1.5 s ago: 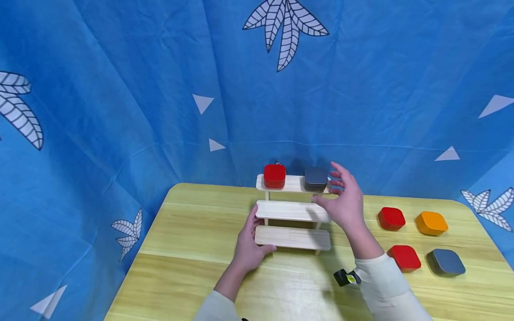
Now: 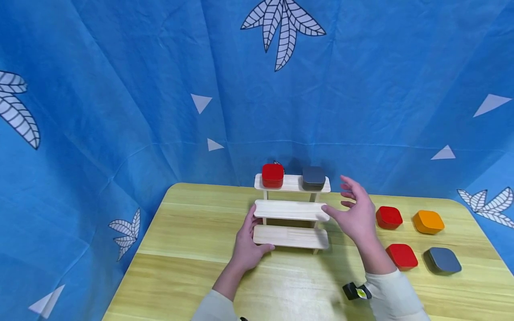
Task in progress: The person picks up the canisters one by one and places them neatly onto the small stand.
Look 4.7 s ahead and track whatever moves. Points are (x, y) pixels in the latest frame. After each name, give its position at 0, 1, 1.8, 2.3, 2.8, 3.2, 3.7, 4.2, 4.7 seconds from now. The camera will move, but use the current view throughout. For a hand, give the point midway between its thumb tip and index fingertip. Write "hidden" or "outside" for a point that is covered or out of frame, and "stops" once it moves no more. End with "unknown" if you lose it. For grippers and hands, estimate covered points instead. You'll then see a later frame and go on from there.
right hand: (332, 190) (343, 198) (353, 204) (362, 207) (368, 212) (374, 216) (381, 222) (387, 227) (392, 233)

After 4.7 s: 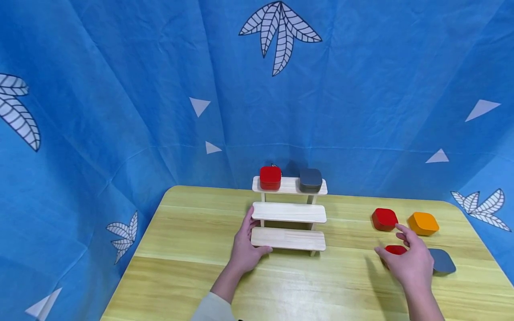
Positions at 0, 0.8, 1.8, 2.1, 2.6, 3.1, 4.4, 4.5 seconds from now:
red square canister: (395, 252) (395, 252) (398, 255) (397, 255) (396, 254) (393, 253) (385, 250) (384, 249)
right hand: (388, 234) (391, 243) (392, 251) (392, 251) (391, 251) (389, 250) (380, 246) (378, 245)

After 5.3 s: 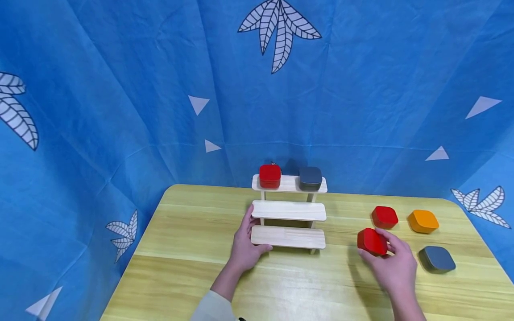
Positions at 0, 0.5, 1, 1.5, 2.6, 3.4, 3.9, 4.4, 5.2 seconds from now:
red square canister: (372, 242) (364, 236) (358, 232) (353, 230) (342, 227) (328, 223) (322, 221) (315, 220) (303, 216)
right hand: (368, 239) (360, 232) (354, 228) (350, 226) (339, 223) (325, 219) (320, 218) (313, 217) (300, 214)

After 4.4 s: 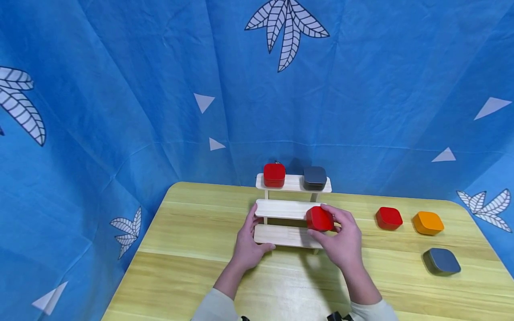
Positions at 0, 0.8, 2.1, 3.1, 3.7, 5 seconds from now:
red square canister: (320, 219) (307, 216) (292, 211) (285, 208) (281, 207) (275, 204)
right hand: (317, 216) (305, 213) (289, 208) (285, 206) (280, 205) (275, 203)

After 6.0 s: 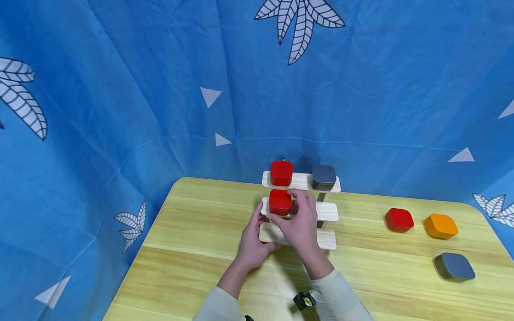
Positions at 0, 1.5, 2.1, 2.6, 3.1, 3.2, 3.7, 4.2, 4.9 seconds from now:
right hand: (279, 202) (293, 210) (301, 212) (310, 213) (317, 214) (319, 214) (326, 213) (331, 214) (338, 214)

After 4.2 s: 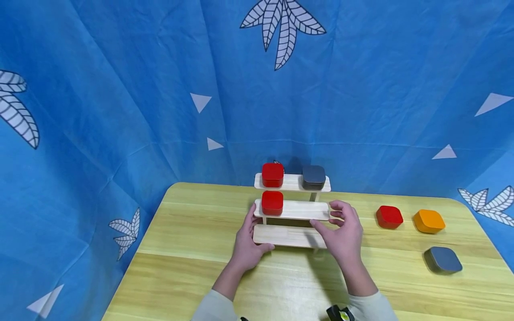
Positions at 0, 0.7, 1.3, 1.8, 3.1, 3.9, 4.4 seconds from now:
right hand: (322, 213) (329, 213) (340, 214) (352, 213) (378, 214) (388, 215) (389, 215)

